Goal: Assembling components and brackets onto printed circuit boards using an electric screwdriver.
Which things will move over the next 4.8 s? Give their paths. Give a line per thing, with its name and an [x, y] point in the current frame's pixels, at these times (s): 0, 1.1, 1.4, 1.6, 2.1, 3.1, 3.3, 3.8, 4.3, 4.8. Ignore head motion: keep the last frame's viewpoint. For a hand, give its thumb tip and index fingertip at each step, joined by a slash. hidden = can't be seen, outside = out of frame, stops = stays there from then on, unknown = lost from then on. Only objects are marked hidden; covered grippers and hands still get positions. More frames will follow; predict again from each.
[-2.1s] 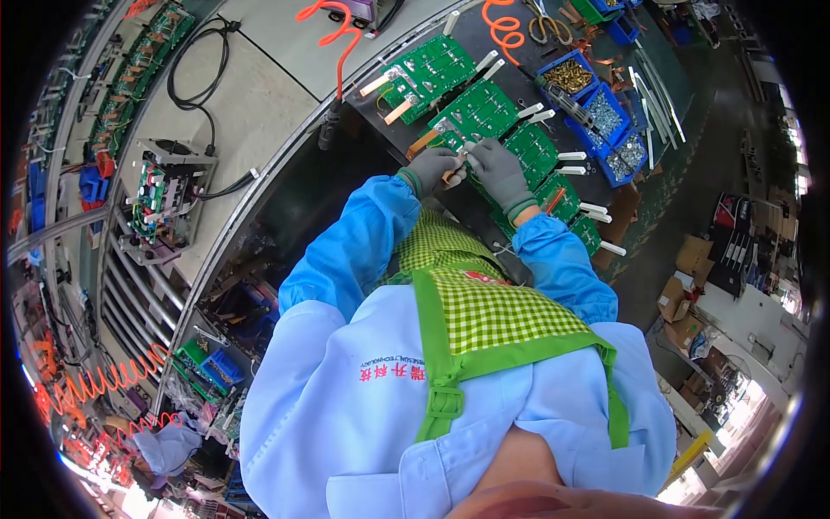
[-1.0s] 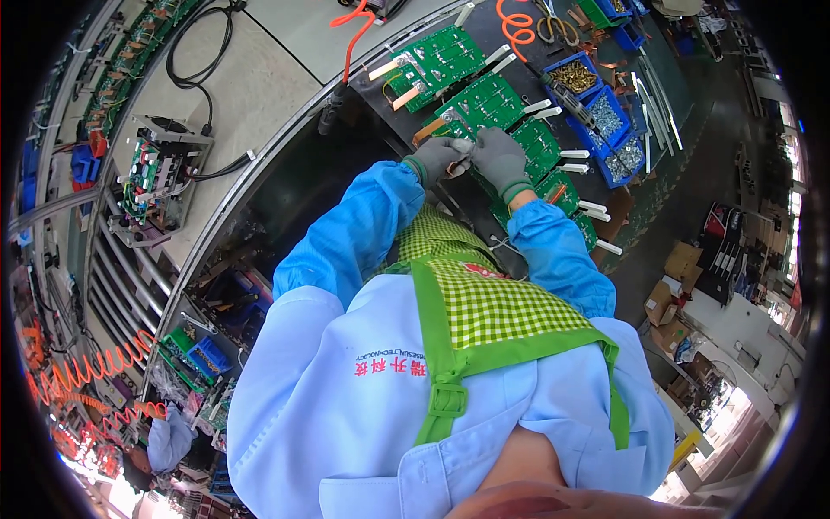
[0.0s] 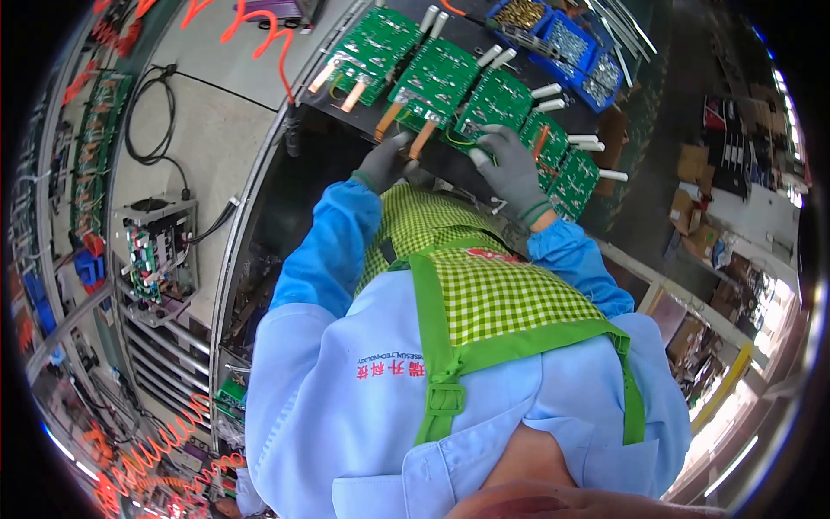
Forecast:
copper strip bracket: [539, 141] [535, 143] [515, 150] [500, 161] [490, 164] [461, 153] [454, 153] [433, 164] stops
left hand: [405, 139]/[414, 143] [450, 167]/[460, 170] [443, 150]/[452, 151] [442, 140]/[451, 137] [458, 136]/[462, 134] [464, 138]/[467, 142] [458, 140]/[458, 146] [437, 150]/[438, 150] [441, 151]/[443, 153] [434, 154]/[436, 156]
right hand: [481, 153]/[489, 142] [536, 149]/[537, 152] [518, 153]/[504, 157] [504, 167]/[494, 164] [494, 170]/[483, 178] [501, 158]/[497, 174] [601, 113]/[589, 110] [601, 71]/[601, 66] [597, 66]/[598, 66] [578, 57]/[576, 55]

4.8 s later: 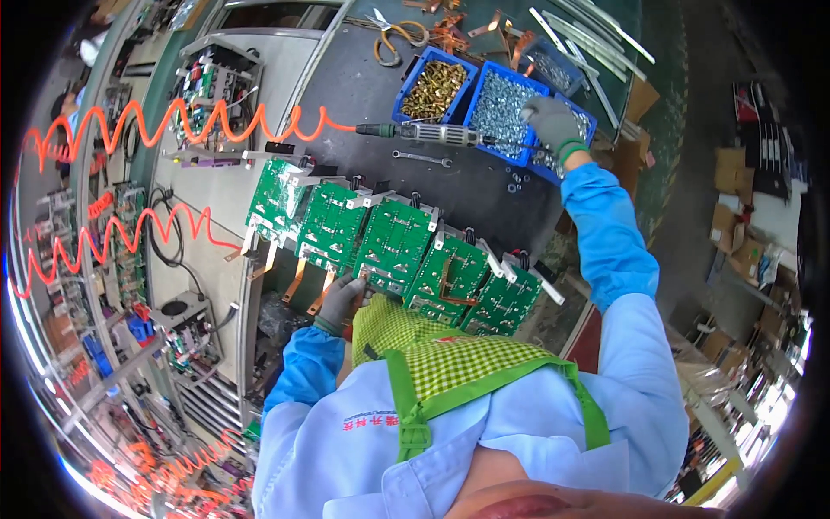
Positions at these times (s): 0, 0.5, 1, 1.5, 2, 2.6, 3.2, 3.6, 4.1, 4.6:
copper strip bracket: [359, 289] [351, 298] [321, 326] [313, 338] [310, 339] [312, 339] stops
left hand: [360, 281]/[369, 277] [367, 273]/[371, 273] [372, 267]/[377, 279] [378, 269]/[386, 268] [379, 265]/[389, 263] [380, 267]/[389, 262] [384, 267]/[391, 263] [384, 266]/[391, 258] [382, 264]/[391, 257] [368, 268]/[383, 263]
right hand: [528, 113]/[529, 109] [512, 112]/[512, 111] [457, 164]/[451, 148] [377, 261]/[374, 249] [374, 262]/[372, 250] [377, 271]/[375, 260] [376, 268]/[381, 258] [376, 270]/[380, 257] [377, 279]/[380, 259] [389, 300]/[398, 286]

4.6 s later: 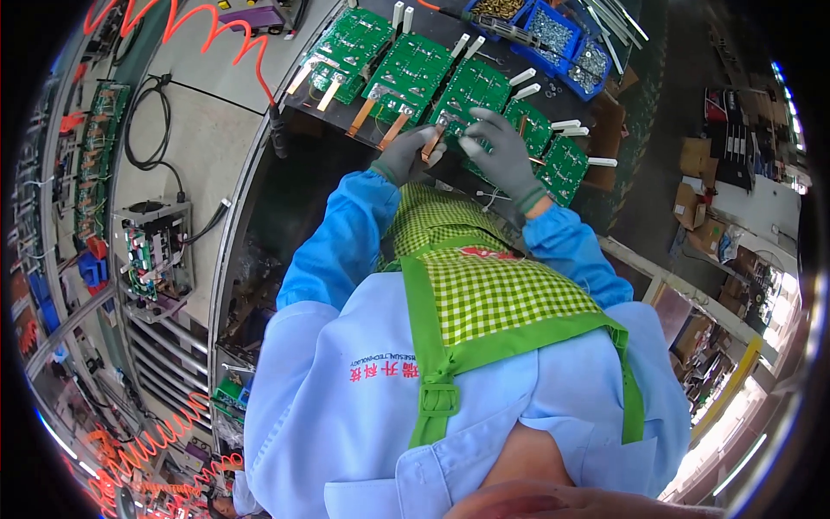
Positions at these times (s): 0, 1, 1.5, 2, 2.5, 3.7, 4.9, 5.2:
copper strip bracket: [432, 143] [416, 130] stops
copper strip bracket: hidden [534, 126] [509, 154] [509, 154] [491, 184] [456, 168] [433, 178] [431, 179]
left hand: [427, 133]/[437, 134] [454, 142]/[461, 146] [454, 135]/[457, 142] [446, 141]/[454, 146] [449, 144]/[455, 143] [461, 143]/[461, 149] [440, 159]/[441, 167] [438, 159]/[440, 168]
right hand: [469, 147]/[476, 136] [543, 144]/[543, 144] [526, 164]/[514, 176] [515, 169]/[504, 172] [485, 186]/[480, 185] [456, 163]/[448, 181] [577, 56]/[579, 54] [588, 60]/[588, 58]

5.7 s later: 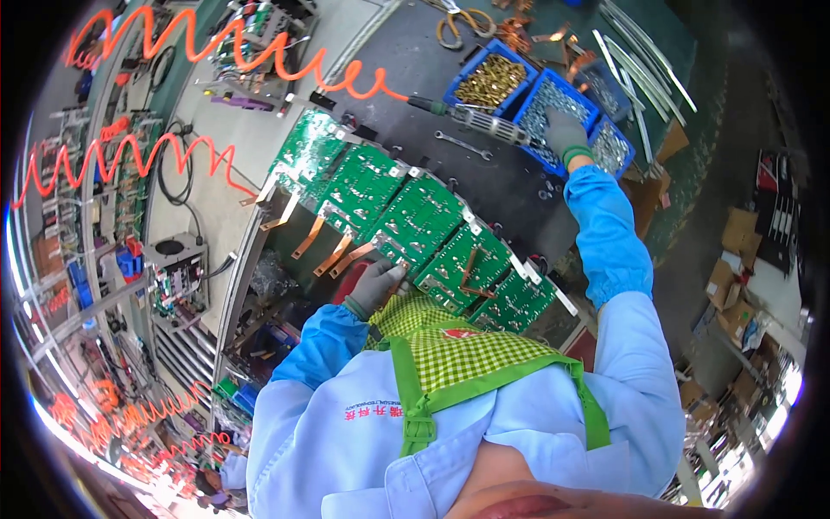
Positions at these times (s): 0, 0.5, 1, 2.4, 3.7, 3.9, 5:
left hand: [400, 270]/[406, 272] [410, 267]/[414, 272] [411, 259]/[418, 262] [419, 256]/[425, 257] [423, 259]/[429, 256] [421, 258]/[428, 257] [402, 256]/[413, 255]
right hand: [551, 127]/[551, 117] [560, 123]/[561, 115] [416, 272]/[419, 262] [421, 262]/[423, 253] [419, 256]/[429, 250] [423, 254]/[437, 247] [424, 287]/[436, 275]

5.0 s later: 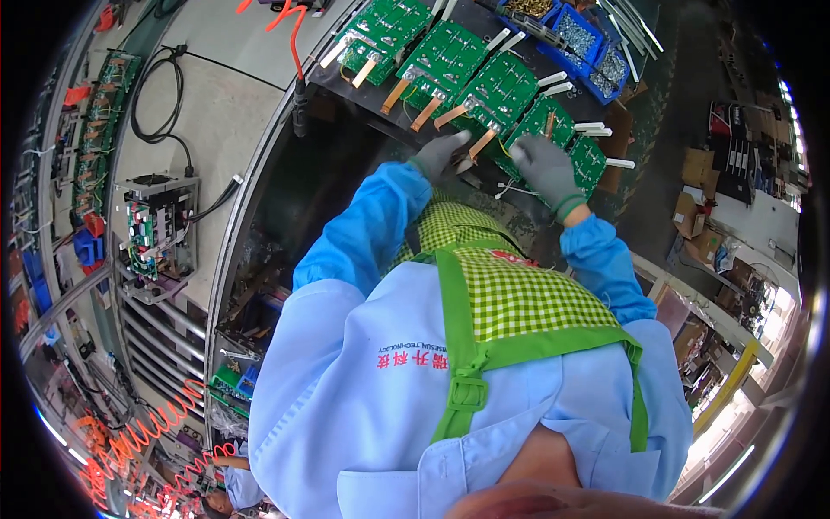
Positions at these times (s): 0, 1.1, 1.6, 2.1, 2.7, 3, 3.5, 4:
copper strip bracket: hidden [604, 163] [604, 163] [553, 174] [523, 164] [523, 162] [530, 158] [524, 154]
left hand: [466, 140]/[473, 143] [484, 156]/[485, 153] [487, 146]/[491, 150] [496, 148]/[499, 151] [509, 152]/[509, 155] [510, 152]/[510, 155] [496, 157]/[496, 165] [487, 163]/[485, 168]
right hand: [514, 152]/[518, 144] [550, 152]/[550, 145] [560, 168]/[564, 161] [535, 194]/[534, 187] [511, 189]/[512, 189] [509, 190]/[512, 187] [632, 85]/[634, 77] [606, 66]/[608, 65]

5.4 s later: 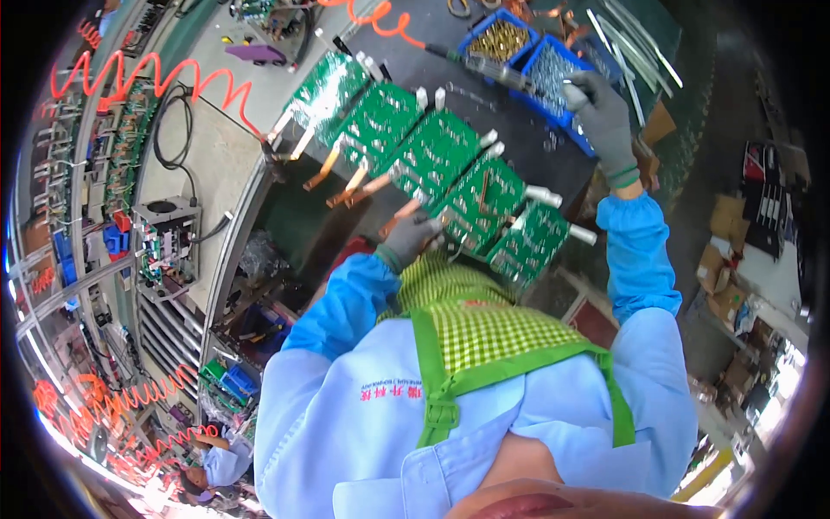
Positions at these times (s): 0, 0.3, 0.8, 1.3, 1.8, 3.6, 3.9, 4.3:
copper strip bracket: [497, 215] hidden hidden hidden hidden [507, 204] [505, 206] [497, 264]
left hand: [438, 222]/[441, 227] [444, 216]/[448, 220] [445, 217]/[451, 220] [445, 217]/[450, 218] [447, 222]/[455, 218] [416, 251]/[422, 243] [458, 260]/[464, 253] [463, 234]/[468, 228]
right hand: [562, 98]/[561, 88] [452, 209]/[455, 199] [455, 210]/[455, 205] [453, 219]/[453, 211] [445, 216]/[462, 210] [506, 210]/[507, 200] [511, 214]/[506, 202] [506, 281]/[510, 272]

